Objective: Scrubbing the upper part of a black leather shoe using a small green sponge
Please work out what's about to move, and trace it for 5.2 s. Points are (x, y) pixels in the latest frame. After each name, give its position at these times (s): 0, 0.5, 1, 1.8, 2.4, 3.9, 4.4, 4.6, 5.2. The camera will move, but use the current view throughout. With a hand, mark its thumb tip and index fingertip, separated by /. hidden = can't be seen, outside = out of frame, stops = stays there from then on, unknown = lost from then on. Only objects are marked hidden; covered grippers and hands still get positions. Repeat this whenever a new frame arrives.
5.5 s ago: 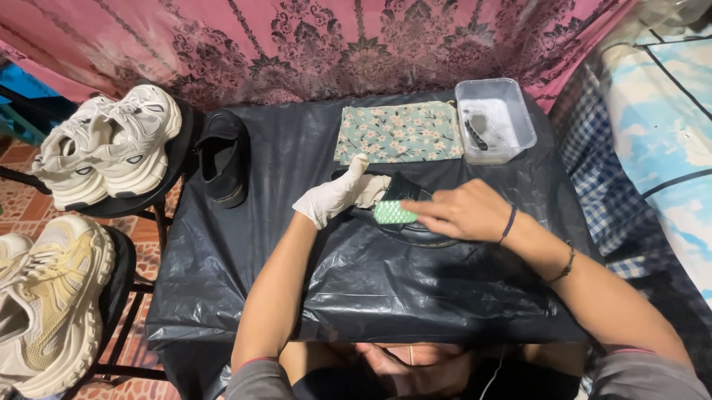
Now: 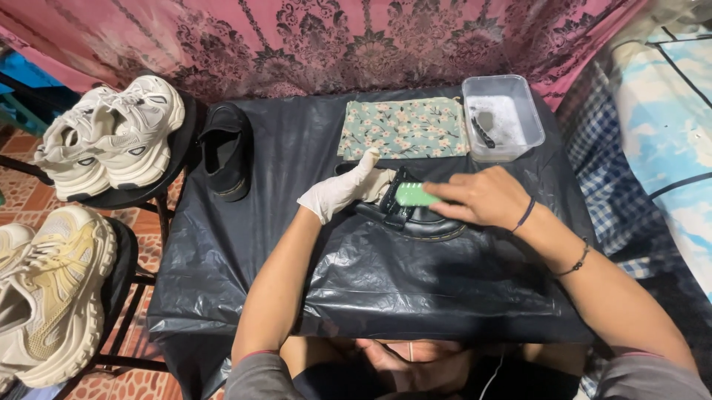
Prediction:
green scrub brush: (422, 196) (411, 212) (407, 221) (419, 215) (430, 192) (424, 194) (427, 184) (419, 208) (415, 218)
left hand: (384, 142)/(408, 181) (385, 143)/(408, 181) (386, 143)/(410, 182) (391, 147)/(417, 185) (394, 151)/(421, 187) (402, 161)/(411, 190) (403, 166)/(405, 191) (403, 169)/(402, 193) (405, 174)/(398, 193)
right hand: (433, 209)/(423, 195) (422, 226)/(415, 211) (418, 232)/(410, 216) (431, 223)/(424, 211) (440, 201)/(436, 191) (432, 211)/(435, 197) (436, 201)/(444, 191) (427, 221)/(430, 208) (426, 226)/(428, 214)

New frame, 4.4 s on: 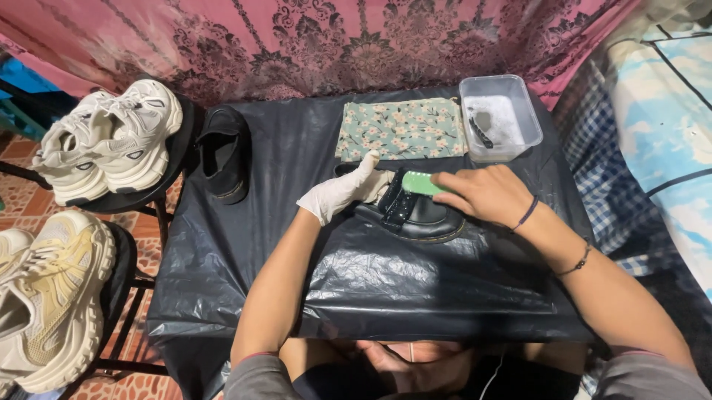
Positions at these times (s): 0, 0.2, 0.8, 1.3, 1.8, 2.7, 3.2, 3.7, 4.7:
green scrub brush: (427, 184) (419, 208) (415, 218) (415, 214) (403, 225) (422, 200) (425, 196) (422, 202) (426, 190)
black leather shoe with strap: (405, 209) (404, 208) (404, 206) (405, 206) (404, 206) (405, 214) (404, 212) (403, 217) (397, 228)
left hand: (403, 167)/(405, 192) (402, 170)/(402, 193) (405, 174)/(398, 194) (408, 186)/(403, 191) (405, 183)/(401, 191) (404, 181)/(398, 190) (405, 180)/(403, 186) (395, 189)/(399, 191) (386, 200)/(394, 196)
right hand: (436, 202)/(444, 191) (428, 222)/(430, 209) (426, 226)/(428, 214) (423, 223)/(426, 212) (414, 232)/(410, 218) (431, 213)/(433, 200) (434, 207)/(435, 192) (432, 211)/(433, 193) (435, 194)/(435, 185)

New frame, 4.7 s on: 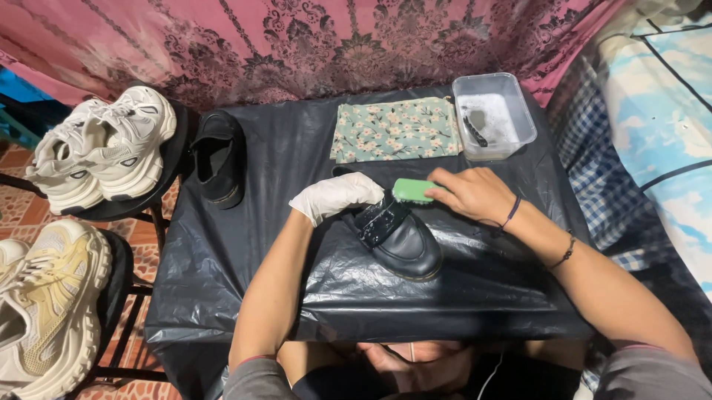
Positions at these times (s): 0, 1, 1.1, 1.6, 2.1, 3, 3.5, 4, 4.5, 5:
green scrub brush: (421, 191) (398, 220) (401, 212) (412, 191) (404, 200) (398, 208) (406, 200) (405, 210) (400, 216) (407, 200)
black leather shoe with strap: (393, 229) (396, 205) (396, 204) (398, 211) stops
left hand: (382, 201)/(389, 197) (395, 179)/(397, 180) (397, 181)/(399, 180) (416, 176)/(414, 182) (413, 169)/(415, 186) (409, 159)/(418, 196) (400, 147)/(408, 194) (394, 150)/(404, 191) (390, 152)/(403, 188) (384, 152)/(399, 184)
right hand: (430, 194)/(429, 185) (409, 223)/(389, 199) (412, 223)/(391, 195) (420, 204)/(404, 180) (414, 207)/(399, 186) (407, 218)/(392, 197) (415, 209)/(400, 192) (417, 218)/(400, 202) (410, 225)/(392, 207) (418, 213)/(401, 195)

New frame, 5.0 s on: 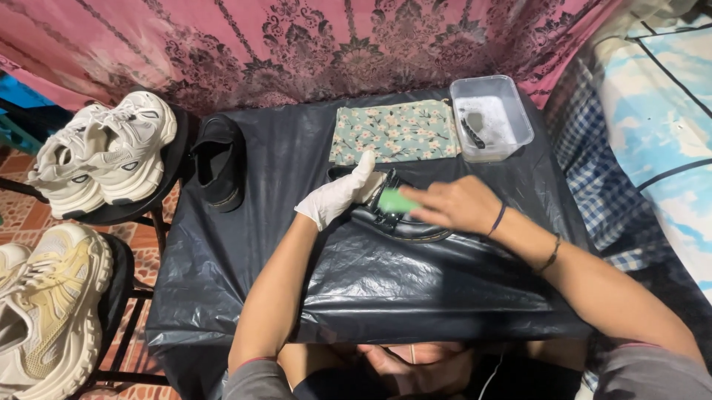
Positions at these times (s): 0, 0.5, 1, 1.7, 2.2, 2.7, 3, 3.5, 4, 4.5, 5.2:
green scrub brush: (404, 201) (404, 212) (406, 205) (410, 191) (411, 174) (404, 184) (394, 215) (395, 218) (396, 222) (416, 179) (415, 208)
right hand: (415, 214)/(399, 196) (413, 221)/(397, 204) (415, 215)/(400, 199) (418, 204)/(403, 185) (419, 189)/(408, 172) (415, 199)/(402, 181) (405, 222)/(390, 207) (408, 223)/(392, 210) (409, 225)/(390, 211) (426, 191)/(409, 173) (424, 215)/(408, 201)

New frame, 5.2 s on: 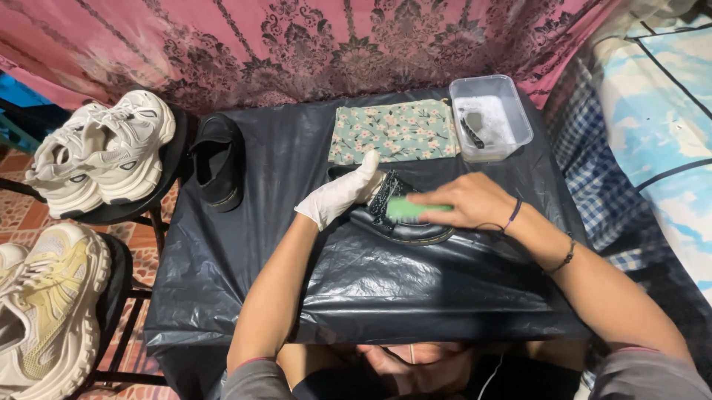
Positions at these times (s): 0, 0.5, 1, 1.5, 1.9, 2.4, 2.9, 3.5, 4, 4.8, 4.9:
green scrub brush: (415, 209) (405, 221) (408, 211) (416, 199) (418, 206) (429, 189) (418, 183) (414, 181) (413, 188) (423, 176) (422, 183)
left hand: (378, 155)/(393, 178) (378, 157)/(392, 178) (384, 162)/(393, 179) (411, 183)/(404, 185) (407, 182)/(400, 183) (411, 185)/(403, 181) (410, 178)/(402, 181) (400, 163)/(401, 184) (397, 161)/(400, 187) (391, 155)/(398, 190) (390, 154)/(398, 189)
right hand: (424, 216)/(407, 202) (413, 225)/(396, 208) (419, 220)/(402, 196) (427, 210)/(410, 187) (428, 215)/(411, 194) (438, 203)/(423, 181) (427, 196)/(415, 178) (421, 196)/(409, 177) (422, 204)/(408, 184) (433, 189)/(420, 170) (431, 194)/(418, 176)

